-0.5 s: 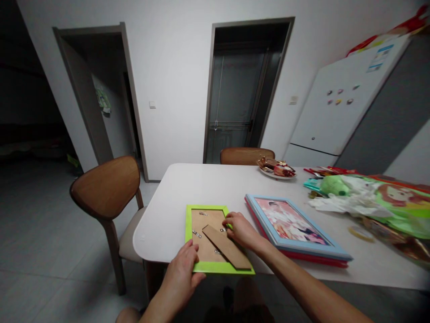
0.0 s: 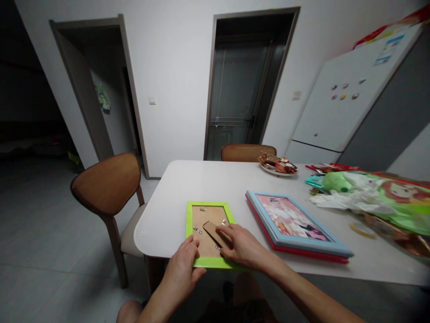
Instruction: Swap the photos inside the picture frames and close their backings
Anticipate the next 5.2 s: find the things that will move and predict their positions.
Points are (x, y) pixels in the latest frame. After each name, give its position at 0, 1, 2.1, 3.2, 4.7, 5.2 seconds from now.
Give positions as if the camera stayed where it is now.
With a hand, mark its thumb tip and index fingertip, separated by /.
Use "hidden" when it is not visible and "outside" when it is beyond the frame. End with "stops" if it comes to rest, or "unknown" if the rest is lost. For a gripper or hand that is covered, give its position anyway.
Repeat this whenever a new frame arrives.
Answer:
brown backing board with stand: (213, 231) (214, 232) (214, 231) (180, 216) (164, 228) (164, 228)
photo of a woman in a yellow dress: hidden hidden hidden (218, 230) (186, 227) (191, 229)
left hand: (199, 270)/(202, 253) (203, 272)/(206, 255) (200, 270)/(203, 252) (167, 223)/(165, 216) (166, 237)/(165, 223) (169, 244)/(172, 232)
right hand: (224, 251)/(215, 230) (221, 229)/(214, 222) (207, 234)/(202, 232) (226, 223)/(224, 211) (241, 230)/(239, 217) (236, 231)/(232, 218)

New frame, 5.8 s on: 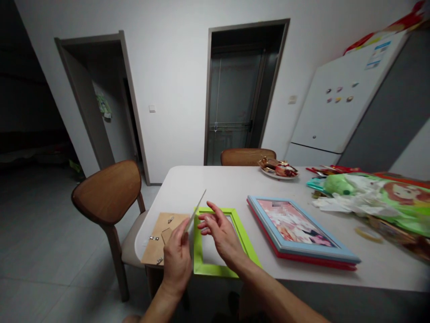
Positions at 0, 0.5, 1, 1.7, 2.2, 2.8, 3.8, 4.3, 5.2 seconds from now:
brown backing board with stand: (167, 237) (167, 237) (167, 237) (168, 238) (167, 239) (220, 238) stops
photo of a woman in a yellow dress: (193, 215) (226, 239) (226, 236) (221, 239) (221, 239) hidden hidden hidden hidden
left hand: (187, 236)/(191, 221) (202, 247)/(197, 230) (209, 264)/(212, 247) (186, 271)/(188, 247) (156, 263)/(157, 245) (213, 263)/(215, 254) (218, 276)/(217, 260) (216, 276)/(215, 251) (214, 274)/(213, 248)
right hand: (206, 219)/(207, 204) (240, 233)/(229, 220) (238, 228)/(230, 218) (227, 230)/(226, 221) (174, 266)/(170, 242) (243, 259)/(232, 246) (238, 235)/(233, 236) (225, 268)/(217, 265) (206, 240)/(201, 241)

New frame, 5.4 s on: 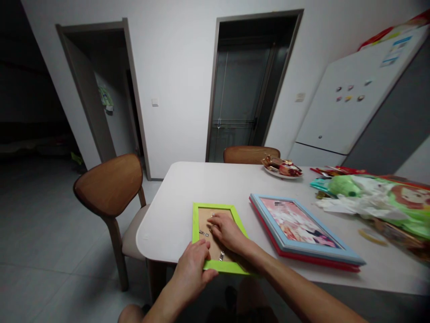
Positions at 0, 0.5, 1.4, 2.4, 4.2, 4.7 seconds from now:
lime green picture frame: (222, 236) (222, 236) (218, 238) (247, 218) (219, 187) (233, 200)
photo of a woman in a yellow dress: hidden hidden hidden (243, 213) (219, 185) (219, 185)
light blue picture frame: (298, 224) (298, 224) (298, 224) (298, 224) (217, 202) (211, 187)
red picture frame: (298, 247) (298, 247) (298, 247) (298, 247) (220, 208) (240, 209)
left hand: (214, 273)/(214, 248) (212, 278)/(212, 249) (205, 272)/(207, 246) (250, 224)/(238, 217) (199, 205)/(194, 194) (241, 184)/(219, 149)
right hand: (212, 224)/(207, 222) (211, 210)/(212, 212) (217, 240)/(209, 242) (245, 229)/(231, 220) (243, 192)/(243, 185) (237, 181)/(241, 144)

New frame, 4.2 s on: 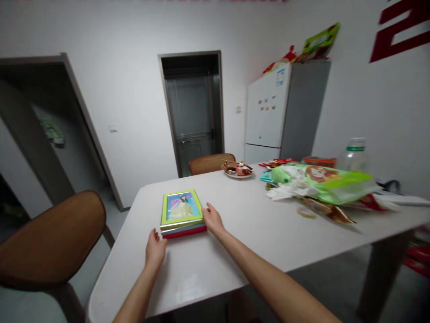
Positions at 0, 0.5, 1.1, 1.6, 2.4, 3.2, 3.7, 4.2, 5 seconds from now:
lime green picture frame: (182, 209) (171, 234) (171, 234) (176, 221) (190, 300) (195, 278) stops
brown backing board with stand: hidden hidden hidden hidden (191, 294) (196, 276) stops
photo of a woman in a yellow dress: (182, 207) (178, 209) (168, 214) (178, 218) hidden hidden hidden hidden hidden
light blue picture frame: (183, 226) (174, 212) stops
left hand: (165, 236)/(159, 225) (172, 218)/(155, 182) (143, 203)/(157, 228) (170, 236)/(173, 238) outside/(228, 309) outside/(190, 311) outside/(186, 322) outside/(186, 322) outside/(186, 303)
right hand: (204, 209)/(205, 201) (174, 212)/(175, 172) (178, 195)/(178, 221) (178, 247)/(175, 240) (210, 265)/(202, 258) (212, 258)/(206, 255) (176, 281)/(176, 280) (175, 268)/(177, 270) (184, 246)/(184, 246)

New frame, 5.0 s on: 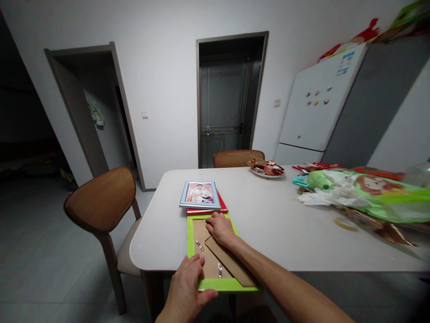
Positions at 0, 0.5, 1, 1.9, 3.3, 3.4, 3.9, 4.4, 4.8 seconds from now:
brown backing board with stand: (215, 249) (215, 249) (215, 249) (173, 239) (156, 243) stops
photo of a woman in a yellow dress: hidden hidden hidden (217, 249) (186, 240) (181, 243) (188, 250) (187, 248) (174, 227)
left hand: (213, 295)/(207, 265) (213, 297)/(208, 269) (212, 297)/(208, 277) (159, 241)/(155, 235) (180, 255)/(177, 232) (169, 259)/(163, 239) (169, 277)/(165, 259) (185, 277)/(195, 257) (163, 235)/(167, 227)
right hand: (207, 223)/(206, 224) (223, 265)/(212, 261) (218, 270)/(211, 265) (230, 238)/(227, 226) (234, 238)/(236, 221) (240, 241)/(238, 226) (244, 244)/(242, 235) (236, 243)/(234, 231) (207, 246)/(201, 242)

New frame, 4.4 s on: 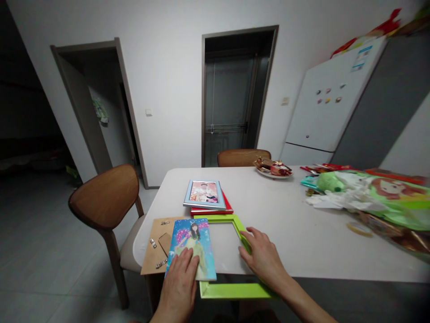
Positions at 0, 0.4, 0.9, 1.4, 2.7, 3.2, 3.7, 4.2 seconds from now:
brown backing board with stand: (162, 244) (162, 244) (162, 244) (162, 244) (167, 243) (220, 252) (223, 247) (224, 247)
photo of a woman in a yellow dress: (191, 249) (179, 228) (236, 252) (228, 249) (226, 250) hidden hidden hidden
left hand: (189, 279)/(200, 258) (168, 236)/(172, 227) (211, 277)/(208, 251) (221, 291)/(222, 270) (154, 268)/(157, 251) (212, 286)/(211, 262) (223, 300)/(220, 272) (221, 299)/(221, 281)
right hand: (243, 246)/(240, 233) (214, 248)/(206, 243) (244, 236)/(233, 223) (235, 231)/(233, 228) (172, 270)/(173, 250) (244, 278)/(233, 261) (242, 267)/(234, 256) (244, 244)/(240, 247)

